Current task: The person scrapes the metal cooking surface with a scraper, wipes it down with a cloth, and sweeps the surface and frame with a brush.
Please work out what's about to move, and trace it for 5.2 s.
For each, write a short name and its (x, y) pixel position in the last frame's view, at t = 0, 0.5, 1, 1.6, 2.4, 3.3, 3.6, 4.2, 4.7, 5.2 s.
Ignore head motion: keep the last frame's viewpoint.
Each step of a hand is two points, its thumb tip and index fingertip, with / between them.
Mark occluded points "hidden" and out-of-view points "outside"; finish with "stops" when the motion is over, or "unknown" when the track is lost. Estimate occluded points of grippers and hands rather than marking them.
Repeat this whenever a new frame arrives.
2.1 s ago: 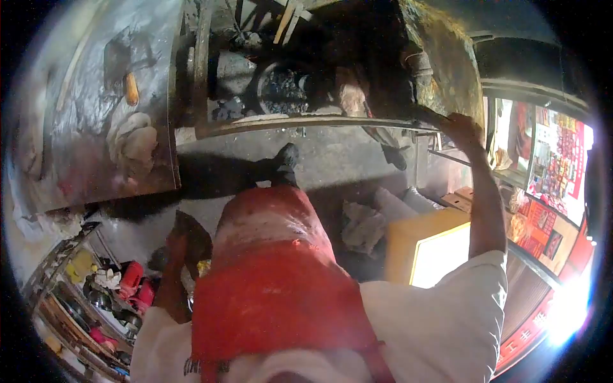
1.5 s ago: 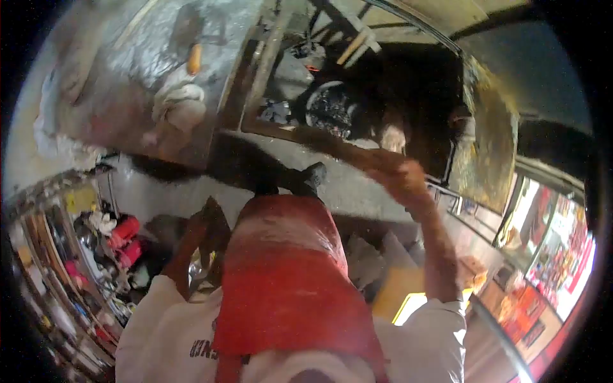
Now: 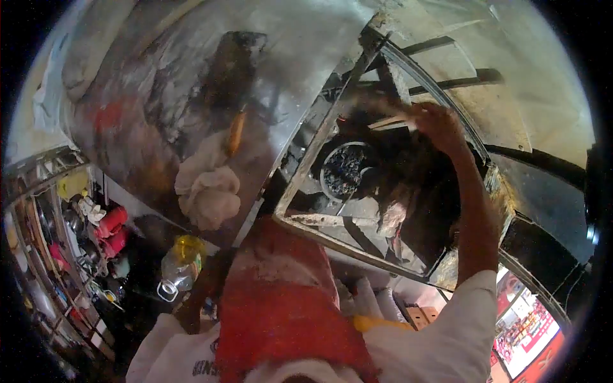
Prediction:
long straw hand brush: (383, 105) (409, 82) (414, 78) (442, 111) (482, 174) (487, 172) (491, 177) (490, 165) (492, 168) (500, 190)
right hand: (416, 124)/(412, 115) (421, 102)/(424, 100) (425, 106)/(432, 100) (458, 140)/(458, 140) (479, 182)/(480, 186) (493, 189)/(495, 186) (500, 191)/(503, 189) (498, 163)/(502, 161) (501, 184)/(503, 181) (499, 192)/(499, 189)

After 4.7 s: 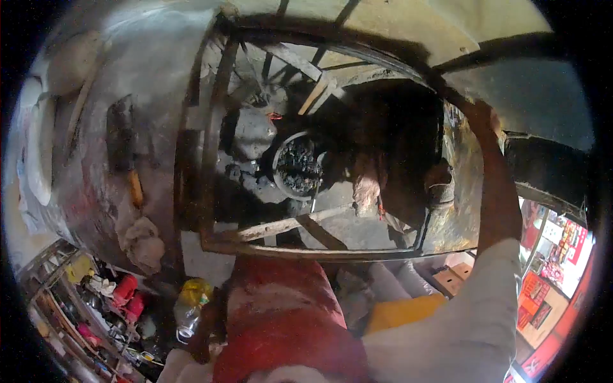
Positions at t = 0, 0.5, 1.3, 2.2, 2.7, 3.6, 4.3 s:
long straw hand brush: (447, 93) (467, 113) (456, 164) (421, 280) (360, 304) (470, 268) (466, 261)
dark wiping cloth: (218, 306) (215, 304) (214, 297) (187, 272) (194, 285) (259, 298) (299, 277)
left hand: (221, 307)/(218, 304) (219, 304)/(216, 300) (217, 301)/(213, 296) (189, 270)/(187, 263) (201, 288)/(203, 276) (260, 297)/(259, 290) (299, 279)/(304, 268)
right hand: (466, 106)/(467, 102) (467, 117)/(467, 113) (463, 155)/(468, 149) (422, 302)/(421, 300) (353, 329)/(358, 322) (469, 292)/(472, 285) (465, 282)/(467, 277)

